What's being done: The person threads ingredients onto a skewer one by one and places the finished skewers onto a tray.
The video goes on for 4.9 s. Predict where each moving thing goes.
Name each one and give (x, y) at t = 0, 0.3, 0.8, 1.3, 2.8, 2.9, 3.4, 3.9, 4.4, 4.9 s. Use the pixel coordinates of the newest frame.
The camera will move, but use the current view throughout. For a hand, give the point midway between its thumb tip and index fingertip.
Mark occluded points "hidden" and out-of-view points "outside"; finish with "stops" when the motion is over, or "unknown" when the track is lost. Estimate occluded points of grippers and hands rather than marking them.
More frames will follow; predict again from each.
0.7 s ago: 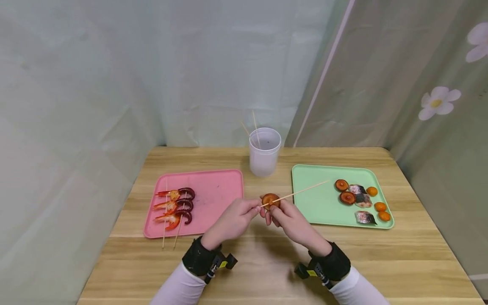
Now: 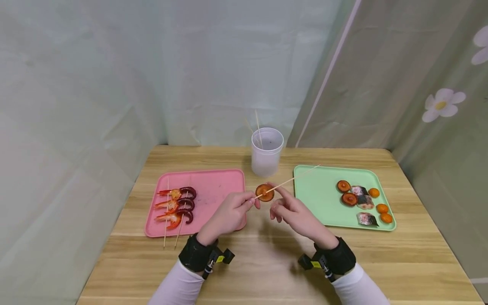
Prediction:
wooden skewer: (282, 184) (278, 180) (276, 178) (275, 178) (273, 176) (273, 176) (275, 178) (280, 184) (288, 196) (287, 196)
brown mushroom cap: (265, 192) (261, 190) (259, 188) (258, 188) (256, 186) (256, 186) (258, 189) (262, 193) (268, 202) (267, 202)
brown mushroom cap: (349, 199) (349, 199) (349, 199) (350, 200) (349, 201) (350, 200) (341, 190) (339, 181) (331, 182) (328, 185)
left hand: (249, 204) (245, 201) (243, 199) (243, 199) (241, 198) (240, 199) (242, 199) (246, 204) (250, 211) (249, 212)
right hand: (262, 194) (284, 183) (336, 187) (344, 195) (339, 202) (338, 201) (327, 187) (326, 172) (320, 172) (317, 172)

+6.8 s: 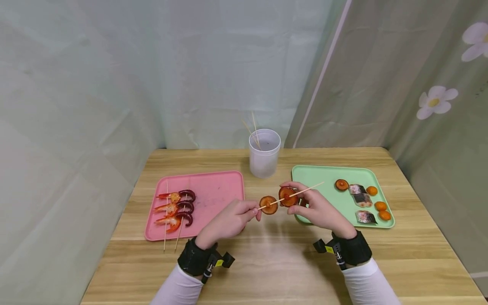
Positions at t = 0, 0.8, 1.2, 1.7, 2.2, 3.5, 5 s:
wooden skewer: (286, 198) (286, 198) (287, 198) (287, 198) (283, 195) (281, 193) (279, 190)
brown mushroom cap: (268, 205) (268, 205) (269, 204) (268, 204) (266, 201) (264, 200) (261, 197)
brown mushroom cap: (287, 197) (286, 197) (287, 197) (286, 198) (284, 195) (281, 194) (279, 191)
brown mushroom cap: (342, 185) (342, 185) (342, 185) (342, 185) (342, 185) (340, 184) (334, 179)
left hand: (251, 215) (251, 215) (251, 214) (251, 214) (248, 212) (246, 210) (243, 207)
right hand: (275, 199) (273, 200) (274, 199) (275, 199) (277, 199) (334, 185) (326, 172)

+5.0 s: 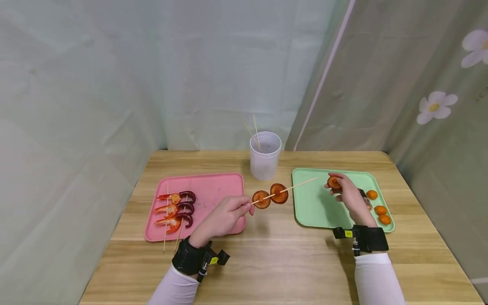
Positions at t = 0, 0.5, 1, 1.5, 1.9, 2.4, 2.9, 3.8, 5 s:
wooden skewer: (279, 192) (280, 194) (280, 195) (280, 194) (280, 194) (279, 195) (259, 185) (204, 207) (201, 209)
brown mushroom cap: (262, 199) (262, 201) (263, 201) (261, 200) (261, 200) (262, 201) (246, 195) (202, 213) (200, 217)
brown mushroom cap: (279, 193) (280, 195) (280, 195) (279, 194) (279, 195) (280, 195) (261, 184) (207, 201) (202, 204)
brown mushroom cap: (334, 182) (324, 178) (318, 180) (313, 184) (300, 187) (297, 190) (275, 175) (211, 190) (204, 192)
left hand: (244, 209) (245, 211) (245, 211) (244, 210) (244, 211) (245, 211) (231, 207) (193, 226) (191, 228)
right hand: (326, 175) (317, 171) (313, 172) (305, 174) (291, 184) (288, 187) (291, 182) (289, 183) (288, 186)

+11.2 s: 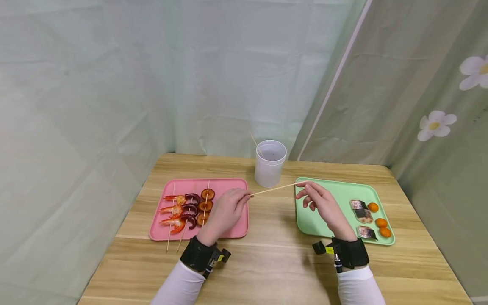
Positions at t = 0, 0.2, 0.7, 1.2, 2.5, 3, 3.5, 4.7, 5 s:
wooden skewer: (278, 188) (274, 184) (270, 183) (270, 184) (286, 195) (287, 197) (286, 196) (296, 205) (291, 196)
dark-skinned fish piece: (367, 233) (367, 233) (367, 233) (367, 233) (328, 193) (324, 192) (324, 194) (277, 210) (271, 204)
left hand: (242, 196) (240, 194) (238, 194) (237, 194) (248, 203) (249, 204) (247, 203) (261, 214) (254, 210)
right hand: (294, 186) (309, 196) (353, 221) (356, 231) (321, 186) (316, 186) (315, 188) (264, 211) (280, 204)

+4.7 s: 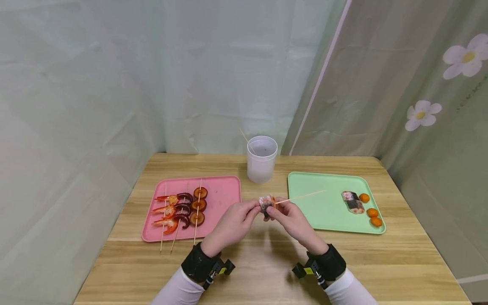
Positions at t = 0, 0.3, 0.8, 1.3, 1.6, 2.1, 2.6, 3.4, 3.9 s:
wooden skewer: (288, 200) (282, 192) (276, 185) (274, 184) (273, 183) (273, 183) (273, 183) (275, 186) (282, 195)
dark-skinned fish piece: (268, 205) (261, 200) (255, 194) (253, 194) (252, 193) (252, 193) (251, 193) (255, 195) (260, 201)
dark-skinned fish piece: (355, 206) (355, 206) (354, 206) (353, 206) (352, 204) (354, 204) (355, 206) (346, 188) (325, 184)
left hand: (253, 211) (246, 206) (240, 200) (238, 199) (237, 198) (237, 199) (238, 198) (240, 201) (245, 207)
right hand: (257, 207) (272, 200) (330, 192) (350, 206) (346, 205) (345, 208) (347, 215) (339, 187) (320, 183)

